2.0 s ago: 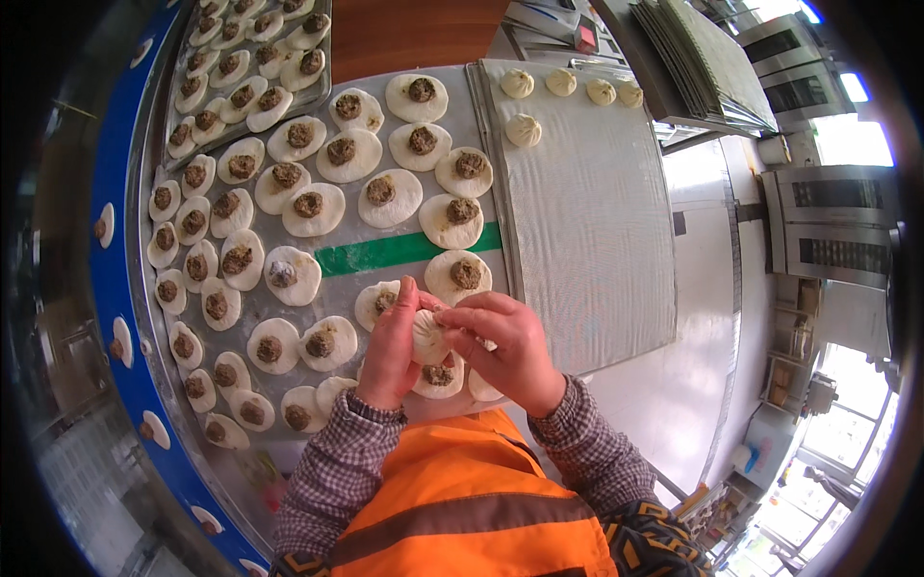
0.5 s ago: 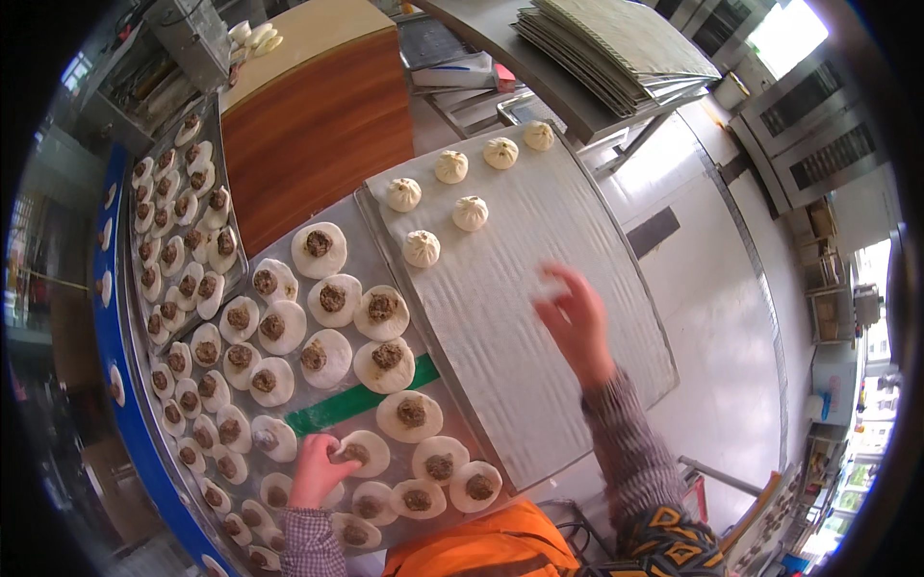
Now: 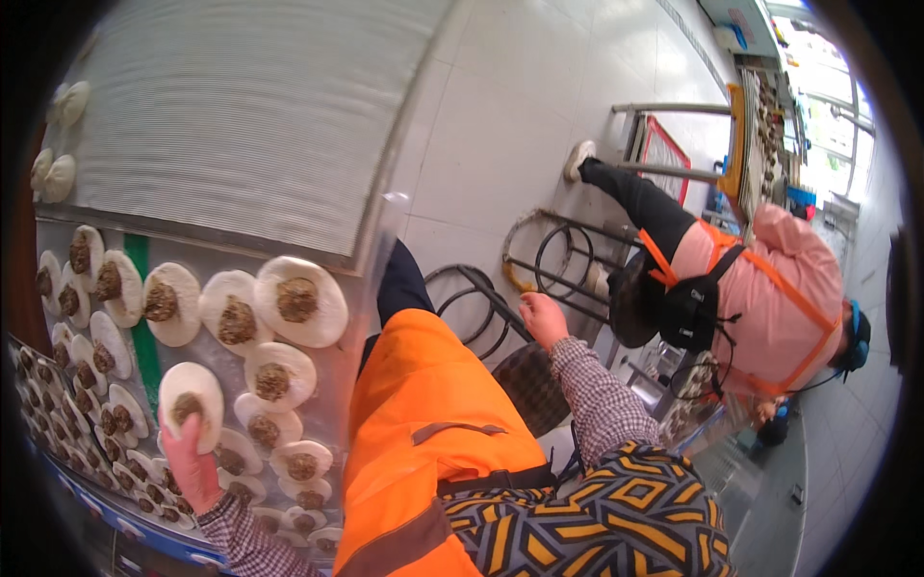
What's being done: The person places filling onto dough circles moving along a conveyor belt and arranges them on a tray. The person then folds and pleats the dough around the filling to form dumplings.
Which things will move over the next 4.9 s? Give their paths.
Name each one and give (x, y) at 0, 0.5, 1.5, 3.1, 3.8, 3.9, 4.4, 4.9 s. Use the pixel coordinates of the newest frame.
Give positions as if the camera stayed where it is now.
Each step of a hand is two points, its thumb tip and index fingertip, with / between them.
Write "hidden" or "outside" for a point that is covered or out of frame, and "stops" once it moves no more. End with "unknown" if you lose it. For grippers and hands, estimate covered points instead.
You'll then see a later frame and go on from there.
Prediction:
dough wrapper with meat filling: (191, 407) (175, 471) (247, 448) (278, 469) (286, 461) (281, 463) (277, 455) (286, 459)
black metal stool with dark seat: (513, 368) (509, 331) hidden hidden hidden hidden hidden hidden
left hand: (187, 418)/(171, 392) (153, 480)/(151, 444) (236, 463)/(212, 438) (278, 464)/(256, 436) (278, 459)/(259, 433) (272, 460)/(259, 438) (283, 465)/(255, 435) (277, 460)/(268, 434)
right hand: (519, 309)/(523, 301) (476, 356)/(487, 356) (459, 134)/(455, 141) (268, 474)/(258, 468) (280, 453)/(267, 454) (280, 463)/(267, 463) (274, 456)/(259, 450) (285, 463)/(268, 462)

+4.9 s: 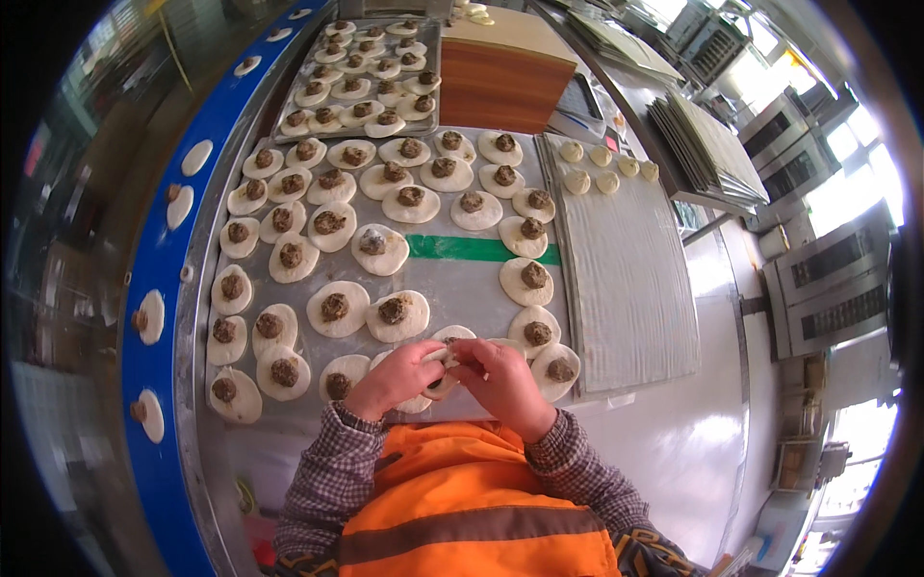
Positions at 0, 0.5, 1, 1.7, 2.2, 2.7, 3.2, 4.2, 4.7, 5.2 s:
dough wrapper with meat filling: (439, 369) (443, 341) (454, 343) (458, 353) (466, 353) (460, 368) (482, 357) (490, 366) (587, 295) (580, 221)
left hand: (442, 361)/(454, 353) (419, 309)/(444, 336) (431, 313)/(450, 329) (452, 325)/(458, 338) (462, 320)/(467, 331) (449, 329)/(468, 359) (465, 324)/(486, 345) (462, 321)/(494, 352) (477, 329)/(472, 314) (449, 368)/(447, 331)
right hand: (458, 369)/(458, 353) (458, 350)/(462, 334) (461, 354)/(466, 338) (468, 361)/(474, 346) (475, 367)/(476, 352) (470, 398)/(470, 369) (545, 333)/(545, 322) (500, 393)/(504, 364) (564, 316)/(580, 279) (574, 234)/(585, 210)

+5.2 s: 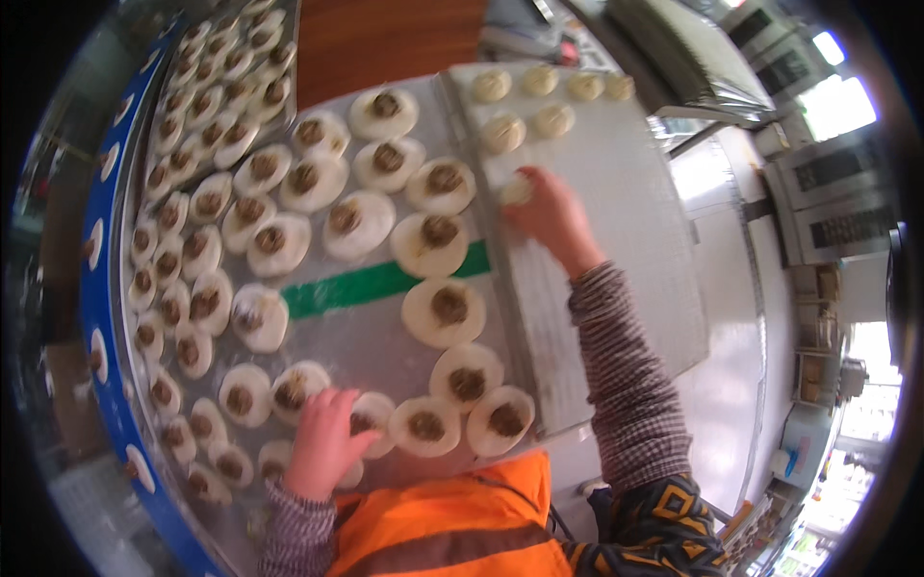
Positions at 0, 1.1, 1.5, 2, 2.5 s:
dough wrapper with meat filling: (365, 424) (340, 468) (359, 459) (373, 445) (372, 443)
left hand: (372, 436)/(357, 396) (356, 461)/(357, 431) (378, 459)/(388, 434) (374, 439)/(385, 429) (378, 438)/(393, 416)
right hand: (513, 207)/(525, 168) (357, 458)/(356, 442) (369, 454)/(368, 442) (385, 449)/(384, 433) (391, 442)/(395, 428)

